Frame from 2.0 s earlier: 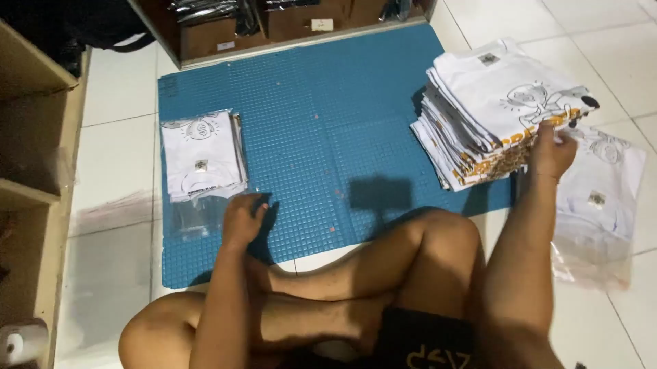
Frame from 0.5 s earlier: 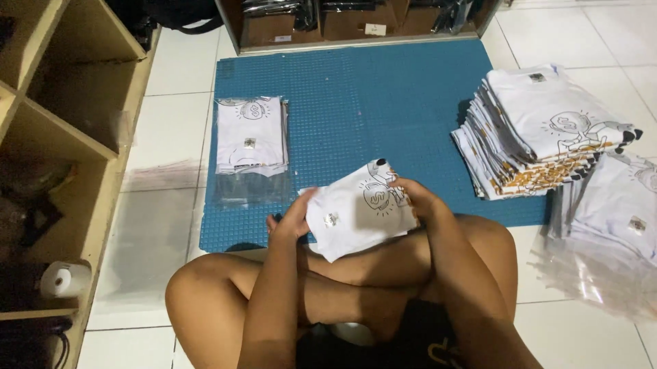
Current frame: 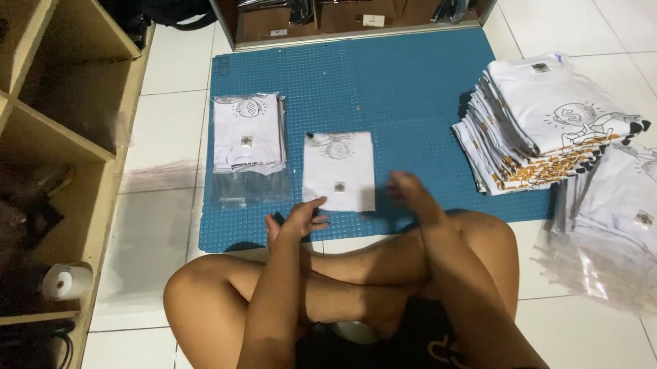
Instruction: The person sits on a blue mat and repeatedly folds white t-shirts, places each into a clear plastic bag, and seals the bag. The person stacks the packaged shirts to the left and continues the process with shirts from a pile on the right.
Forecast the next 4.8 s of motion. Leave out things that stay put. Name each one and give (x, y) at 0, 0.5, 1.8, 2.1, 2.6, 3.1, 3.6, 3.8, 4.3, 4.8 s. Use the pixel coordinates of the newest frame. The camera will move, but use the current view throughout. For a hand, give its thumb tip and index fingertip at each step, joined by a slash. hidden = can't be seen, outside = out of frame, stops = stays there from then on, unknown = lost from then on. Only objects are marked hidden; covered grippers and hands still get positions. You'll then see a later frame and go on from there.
folded white printed t-shirt: (339, 171) (343, 176) (351, 187) stops
left hand: (324, 197)/(315, 201) (331, 215)/(326, 215) (322, 185)/(313, 187) (320, 172)/(309, 173) (309, 170)/(307, 172) (308, 173)/(309, 176) (307, 172)/(305, 181) (314, 178)/(307, 184) (325, 219)/(319, 220) (328, 206)/(318, 209)
right hand: (391, 170)/(392, 177) (382, 185)/(387, 185) (376, 170)/(385, 170) (369, 164)/(379, 161) (368, 163)/(372, 169) (372, 159)/(376, 171) (367, 181)/(378, 186) (373, 189)/(383, 190) (380, 209)/(387, 203) (366, 198)/(384, 190)

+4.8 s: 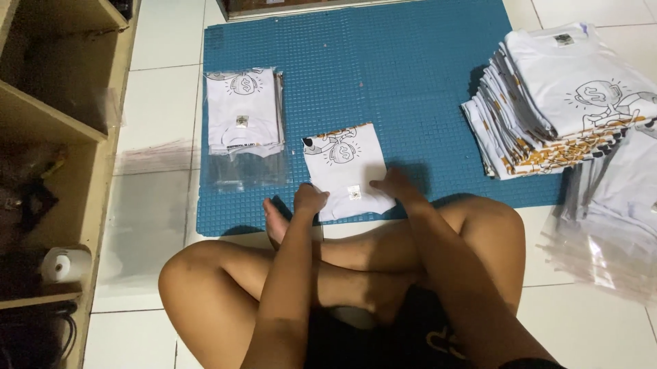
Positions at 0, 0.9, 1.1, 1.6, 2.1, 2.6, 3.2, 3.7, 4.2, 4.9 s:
folded white printed t-shirt: (348, 172) (353, 157) (354, 156) (352, 155) (352, 155) (354, 156) (382, 158) (421, 161) stops
clear plastic bag: hidden hidden hidden (140, 224) (141, 228) (157, 170) (303, 153) (320, 154) (332, 156) (330, 152)
left hand: (328, 192)/(318, 195) (321, 174)/(310, 160) (256, 150)/(246, 137) (188, 205)/(172, 210) (181, 202)/(170, 200) (161, 160)/(158, 158) (310, 169)/(307, 169) (310, 190)/(322, 180) (315, 185)/(319, 180) (389, 177)/(377, 170)
right hand: (367, 185)/(386, 176) (371, 172)/(384, 170) (373, 167)/(387, 168) (373, 164)/(385, 165) (370, 163)/(387, 166) (372, 164)/(386, 167) (414, 162)/(424, 163) (454, 167)/(464, 169) (440, 163)/(458, 160) (437, 166)/(450, 158)

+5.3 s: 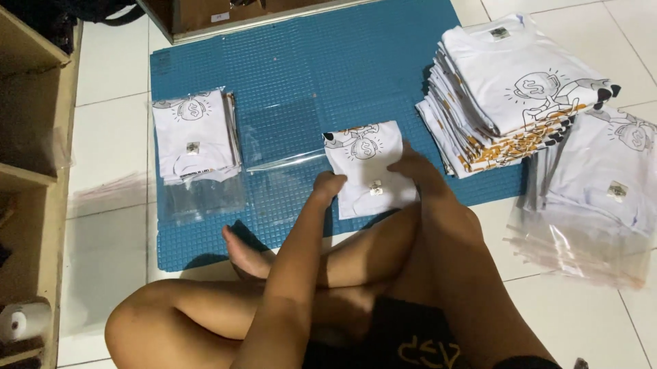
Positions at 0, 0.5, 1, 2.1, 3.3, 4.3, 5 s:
folded white printed t-shirt: (370, 169) (363, 161) (359, 162) (371, 161) (317, 195) (327, 183) (316, 189)
clear plastic bag: (287, 169) (287, 169) (287, 169) (289, 172) (283, 170) (285, 152) (299, 157)
left hand: (347, 182)/(339, 179) (360, 176)/(357, 172) (318, 188)/(325, 183) (272, 188)/(259, 181) (273, 190)/(276, 179) (293, 188)/(299, 181) (316, 195)/(322, 194)
right hand: (383, 166)/(395, 146) (347, 171)/(359, 166) (353, 176)/(362, 169) (361, 163)/(368, 166) (322, 210)/(325, 196) (325, 190)/(328, 181) (321, 194)/(321, 193)

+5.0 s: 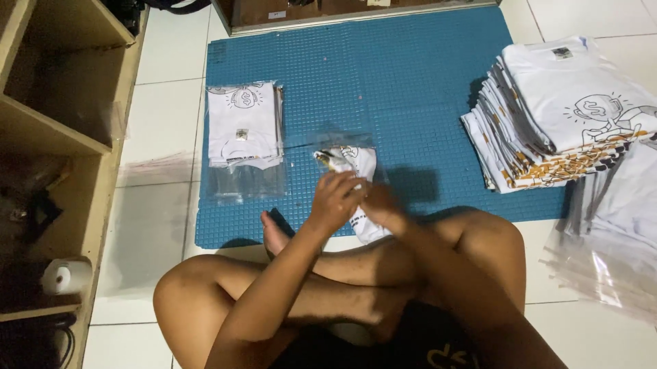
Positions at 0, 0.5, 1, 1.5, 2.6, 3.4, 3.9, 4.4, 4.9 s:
folded white printed t-shirt: (357, 187) (359, 187) (364, 182) (367, 176) (386, 148) (403, 117) (411, 117) (365, 152) (351, 182)
clear plastic bag: (344, 154) (326, 133) (325, 126) (348, 132) (380, 137) (405, 130) (408, 131) (380, 166) (361, 190)
left hand: (362, 191)/(368, 190) (351, 181)/(331, 151) (337, 173)/(340, 156) (355, 185)/(361, 166) (384, 209)/(386, 182) (404, 226)/(403, 193) (398, 225)/(387, 187) (313, 166)/(321, 168) (320, 178)/(313, 183)
right hand: (358, 193)/(357, 192) (347, 182)/(351, 205) (359, 175)/(354, 182) (355, 168)/(363, 185) (389, 170)/(388, 169) (424, 199)/(417, 180) (391, 135)/(384, 114) (366, 164)/(360, 151) (365, 178)/(364, 157)

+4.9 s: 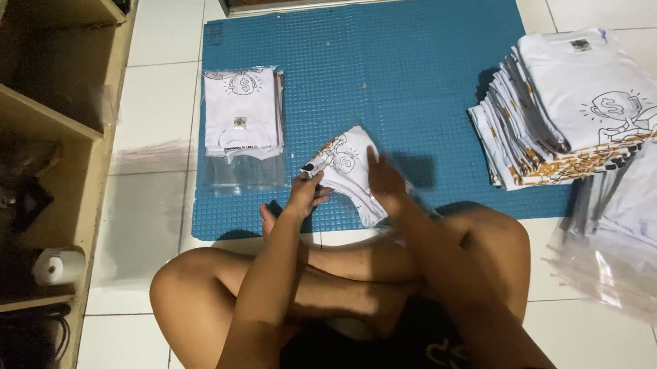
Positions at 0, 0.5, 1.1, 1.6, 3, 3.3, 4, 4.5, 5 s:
folded white printed t-shirt: (354, 174) (357, 175) (354, 175) (353, 168) (349, 166) (348, 165) (345, 154) (347, 159) (352, 172)
clear plastic bag: (364, 182) (365, 184) (362, 184) (358, 176) (353, 177) (351, 179) (349, 170) (350, 173) (354, 186)
left hand: (323, 169)/(315, 174) (324, 179)/(307, 178) (323, 175)/(307, 176) (328, 177)/(318, 178) (331, 185)/(312, 187) (334, 191)/(321, 187) (329, 186)/(318, 186) (325, 187)/(319, 199) (324, 190)/(315, 195)
right hand: (369, 170)/(367, 148) (341, 185)/(347, 156) (347, 177)/(344, 154) (332, 170)/(339, 136) (340, 241)/(330, 208) (365, 234)/(367, 239) (376, 179)/(382, 179) (378, 184)/(388, 191) (381, 176)/(391, 181)

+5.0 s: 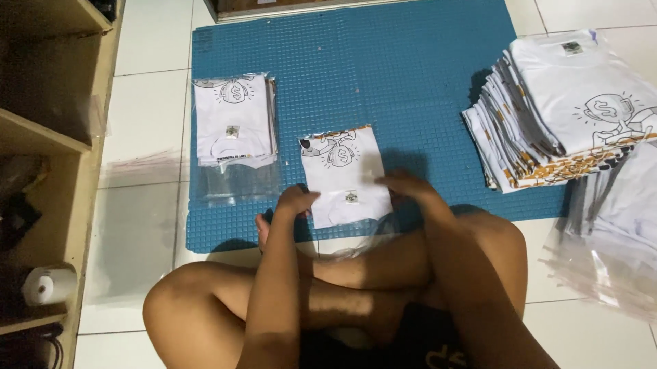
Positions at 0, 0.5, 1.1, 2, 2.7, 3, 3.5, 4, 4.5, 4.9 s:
folded white printed t-shirt: (346, 176) (347, 180) (350, 178) (346, 164) (340, 150) (340, 146) (340, 150) stops
clear plastic bag: (348, 190) (349, 192) (351, 189) (350, 176) (342, 162) (341, 156) (342, 161) (347, 166) (348, 165) (345, 161)
left hand: (318, 195)/(309, 200) (318, 162)/(317, 162) (316, 148)/(316, 148) (322, 190)/(312, 185) (321, 193)/(322, 202) (319, 184)/(325, 191) (320, 190)/(319, 198) (356, 230)/(349, 211) (345, 220)/(343, 211) (344, 206)/(345, 203)
right hand: (375, 179)/(385, 183) (375, 153)/(375, 161) (381, 136)/(375, 141) (378, 173)/(383, 169) (372, 184)/(379, 195) (372, 174)/(376, 182) (373, 179)/(382, 191) (384, 203)/(391, 211) (369, 237)/(373, 238) (348, 218)/(344, 205)

